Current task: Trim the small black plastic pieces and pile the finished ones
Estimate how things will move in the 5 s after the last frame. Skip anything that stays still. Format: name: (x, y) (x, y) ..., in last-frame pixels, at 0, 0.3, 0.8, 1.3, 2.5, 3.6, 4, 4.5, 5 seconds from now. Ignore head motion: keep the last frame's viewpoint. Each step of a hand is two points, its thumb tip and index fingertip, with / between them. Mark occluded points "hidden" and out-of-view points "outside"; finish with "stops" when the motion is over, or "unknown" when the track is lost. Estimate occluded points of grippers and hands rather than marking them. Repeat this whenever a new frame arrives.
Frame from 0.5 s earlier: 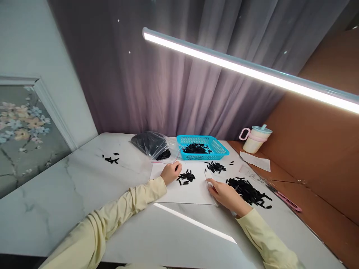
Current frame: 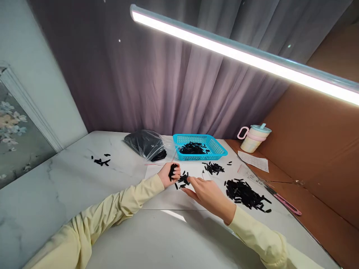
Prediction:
handful of black plastic pieces: (172, 172) (177, 172) (179, 170) (183, 170) (178, 174) (182, 183) (180, 179) stops
small black plastic piece: hidden hidden hidden hidden (190, 173) (195, 183) (192, 180) stops
left hand: (178, 160)/(183, 161) (180, 158)/(185, 160) (183, 157)/(187, 159) (187, 160)/(186, 162) (190, 172)/(186, 176) (195, 180)/(188, 191) (192, 177)/(187, 186) stops
right hand: (184, 187)/(190, 186) (176, 183)/(181, 182) (179, 177)/(184, 186) (190, 175)/(191, 187) (193, 176)/(190, 173) (190, 184)/(200, 188) (195, 179)/(194, 183) (196, 179)/(195, 185) (197, 179)/(193, 180)

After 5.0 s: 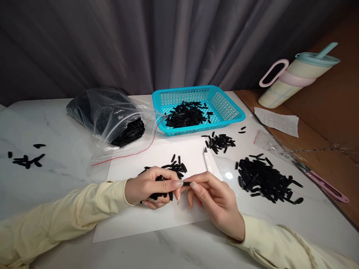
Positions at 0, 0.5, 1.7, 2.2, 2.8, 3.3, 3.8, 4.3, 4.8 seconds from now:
handful of black plastic pieces: (160, 191) (159, 189) (158, 189) (159, 186) (159, 182) (162, 182) (160, 182) (162, 182) (160, 190)
small black plastic piece: (186, 184) (186, 182) (186, 182) (240, 165) (271, 171) hidden hidden hidden hidden
left hand: (183, 182)/(175, 197) (182, 177)/(174, 193) (180, 178)/(173, 192) (180, 173)/(172, 189) (180, 167)/(176, 182) (182, 175)/(184, 172) (182, 176)/(187, 166) (181, 173)/(175, 179) (185, 180)/(178, 185)
right hand: (193, 183)/(186, 184) (193, 184)/(186, 182) (193, 186)/(186, 183) (256, 174)/(247, 168) (275, 180)/(270, 178) (167, 192)/(178, 201) (176, 183)/(174, 174) (180, 184)/(197, 186) (178, 186)/(194, 191)

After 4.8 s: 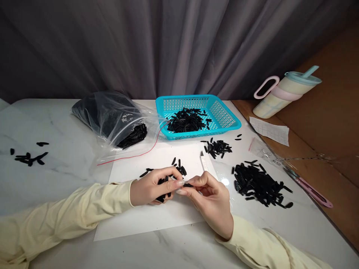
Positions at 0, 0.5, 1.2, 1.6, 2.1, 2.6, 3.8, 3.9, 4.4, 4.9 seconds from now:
left hand: (186, 181)/(179, 187) (181, 175)/(175, 182) (179, 176)/(174, 181) (179, 175)/(172, 182) (178, 173)/(172, 182) (180, 171)/(176, 179) (180, 181)/(178, 188) (179, 180)/(178, 188) (179, 181)/(179, 187) (182, 181)/(180, 186)
right hand: (180, 187)/(194, 192) (185, 186)/(186, 182) (185, 185)/(185, 181) (183, 185)/(184, 182) (182, 184)/(184, 183) (183, 183)/(185, 182) (188, 184)/(189, 188) (189, 185)/(188, 189) stops

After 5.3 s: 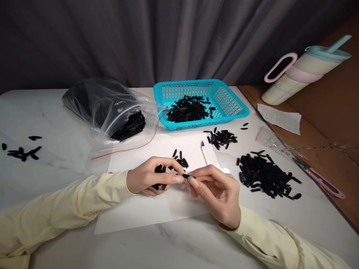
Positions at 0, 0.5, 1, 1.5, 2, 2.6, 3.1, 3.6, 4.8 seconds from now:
handful of black plastic pieces: (160, 178) (160, 177) (161, 177) (161, 176) (161, 176) (161, 176) (161, 175) (160, 174) (157, 168)
small black plastic piece: (186, 176) (185, 175) (184, 175) (185, 175) (185, 174) (186, 174) (188, 173) (188, 172) (219, 90)
left hand: (183, 177)/(182, 178) (184, 177)/(181, 177) (183, 171)/(180, 180) (181, 167)/(177, 176) (181, 168)/(177, 176) (180, 170)/(176, 175) (181, 171)/(178, 174) (182, 171)/(180, 172) (181, 166)/(180, 167)
right hand: (191, 180)/(191, 182) (191, 180)/(190, 183) (190, 178)/(188, 183) (193, 173)/(189, 179) (192, 172)/(188, 177) (193, 174)/(189, 175) (189, 178)/(188, 172) (186, 178)/(187, 174) (219, 98)/(211, 97)

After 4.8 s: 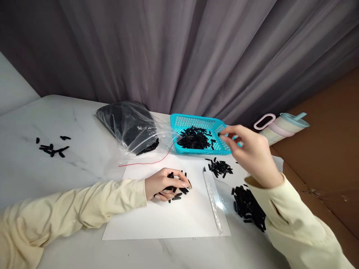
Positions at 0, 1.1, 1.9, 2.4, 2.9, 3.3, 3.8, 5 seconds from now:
handful of black plastic pieces: (170, 185) (173, 197) (174, 199) (174, 201) (173, 202) (173, 205) (175, 204) (174, 201)
small black plastic piece: hidden (196, 200) (191, 195) (189, 196) (190, 197) (190, 200) (191, 198) (192, 196)
left hand: (190, 185)/(188, 187) (195, 195)/(180, 203) (193, 187)/(179, 203) (192, 189)/(176, 206) (190, 191)/(175, 207) (188, 194)/(174, 211) (192, 189)/(178, 209) (192, 188)/(178, 206)
right hand: (222, 140)/(217, 138) (199, 189)/(200, 200) (198, 196)/(193, 195) (193, 197)/(189, 202) (196, 194)/(192, 205) (195, 201)/(190, 206) (197, 199)/(191, 208) (198, 200)/(194, 205)

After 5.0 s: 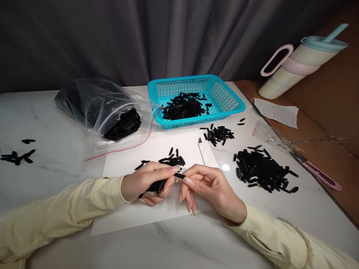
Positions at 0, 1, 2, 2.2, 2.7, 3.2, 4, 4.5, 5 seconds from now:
white craft knife: (208, 162) (208, 162) (208, 162) (208, 162) (214, 171) (247, 136) (243, 166) stops
handful of black plastic pieces: (156, 186) (152, 183) (162, 195) (162, 194) (161, 191) stops
small black plastic piece: (179, 176) (186, 171) (180, 185) (183, 187) (182, 183) (181, 183) (179, 183) (181, 184) (180, 185)
left hand: (178, 166)/(163, 190) (179, 163)/(160, 182) (184, 188)/(180, 200) (185, 190)/(186, 200) (183, 187)/(186, 196) (182, 187)/(187, 191) (180, 186)/(184, 194) (179, 188)/(186, 191) (180, 187)/(187, 192)
right hand: (185, 179)/(183, 185) (189, 165)/(188, 169) (179, 179)/(185, 174) (195, 161)/(198, 164) (212, 158)/(202, 155) (215, 145)/(220, 157) (201, 182)/(210, 186) (200, 183)/(216, 190) (200, 181)/(220, 189)

